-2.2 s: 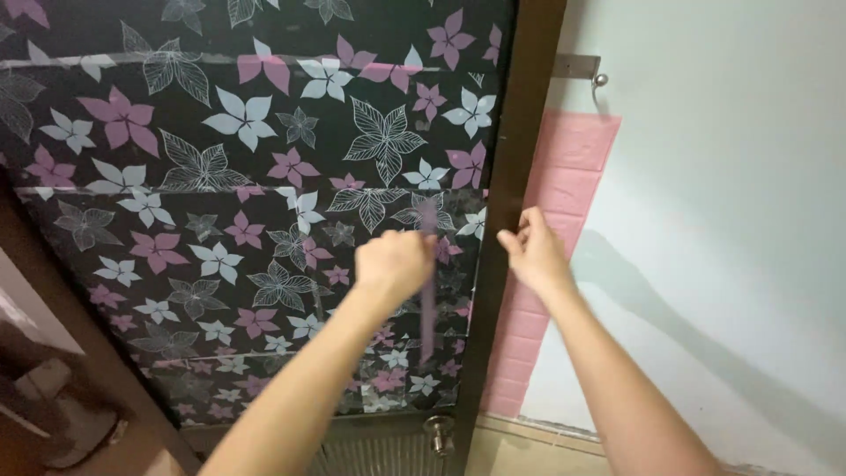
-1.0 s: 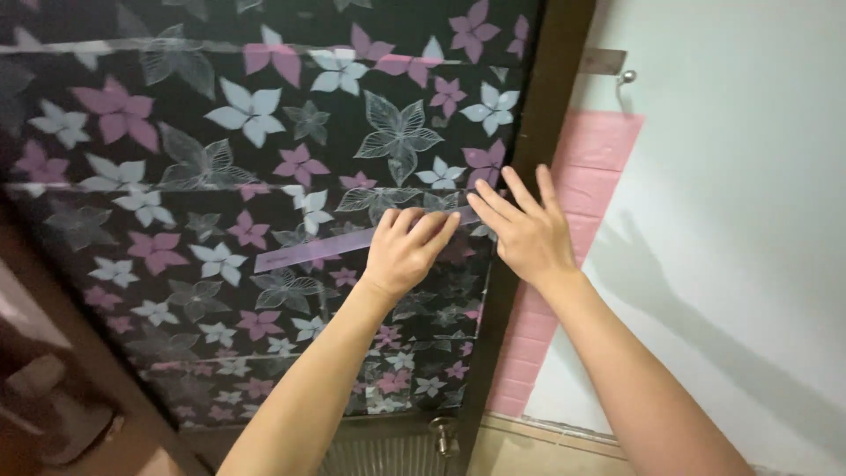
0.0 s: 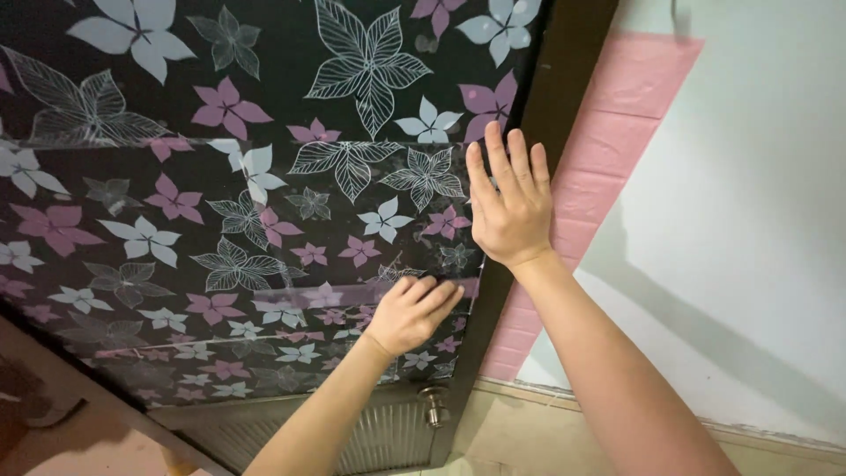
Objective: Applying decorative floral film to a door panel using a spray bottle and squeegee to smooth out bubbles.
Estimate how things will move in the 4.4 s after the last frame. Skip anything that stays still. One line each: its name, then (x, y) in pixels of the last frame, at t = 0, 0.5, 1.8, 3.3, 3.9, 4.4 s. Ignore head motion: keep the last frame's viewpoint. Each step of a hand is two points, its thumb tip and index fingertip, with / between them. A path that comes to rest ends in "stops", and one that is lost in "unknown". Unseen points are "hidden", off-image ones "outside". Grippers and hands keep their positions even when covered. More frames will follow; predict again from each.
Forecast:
translucent purple ruler: (366, 294) (370, 324) (336, 178) outside hidden hidden
left hand: (450, 301)/(457, 292) (446, 333)/(451, 327) (467, 182)/(467, 185) outside unknown
right hand: (475, 180)/(465, 146) (475, 183)/(468, 147) (488, 185)/(497, 133) outside unknown

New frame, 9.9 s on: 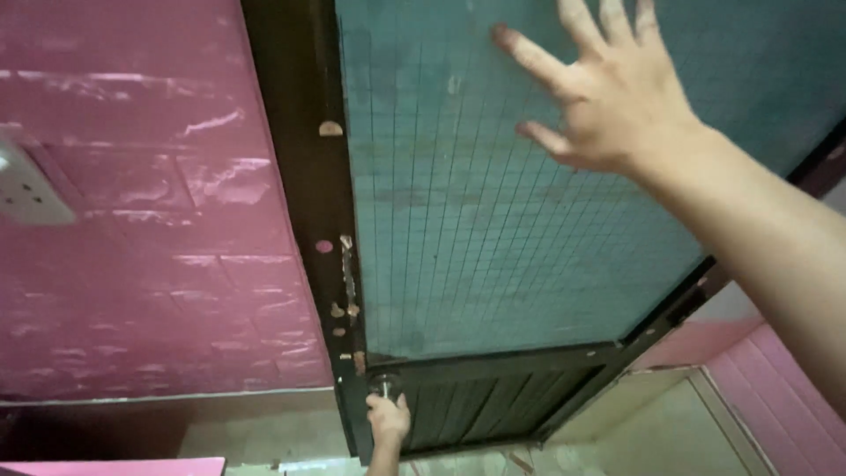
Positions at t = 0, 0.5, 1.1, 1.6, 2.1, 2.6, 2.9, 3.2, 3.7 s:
dark-framed door with glass panel: (529, 231) (516, 229) (522, 223) (470, 305) stops
left hand: (400, 396)/(378, 404) (388, 381)/(382, 387) (385, 378)/(373, 386) (393, 392)/(365, 385) outside outside outside outside outside
right hand: (521, 131)/(497, 29) (508, 141)/(481, 49) (504, 135)/(473, 44) (506, 145)/(477, 52) (348, 303)/(361, 212) outside outside outside outside

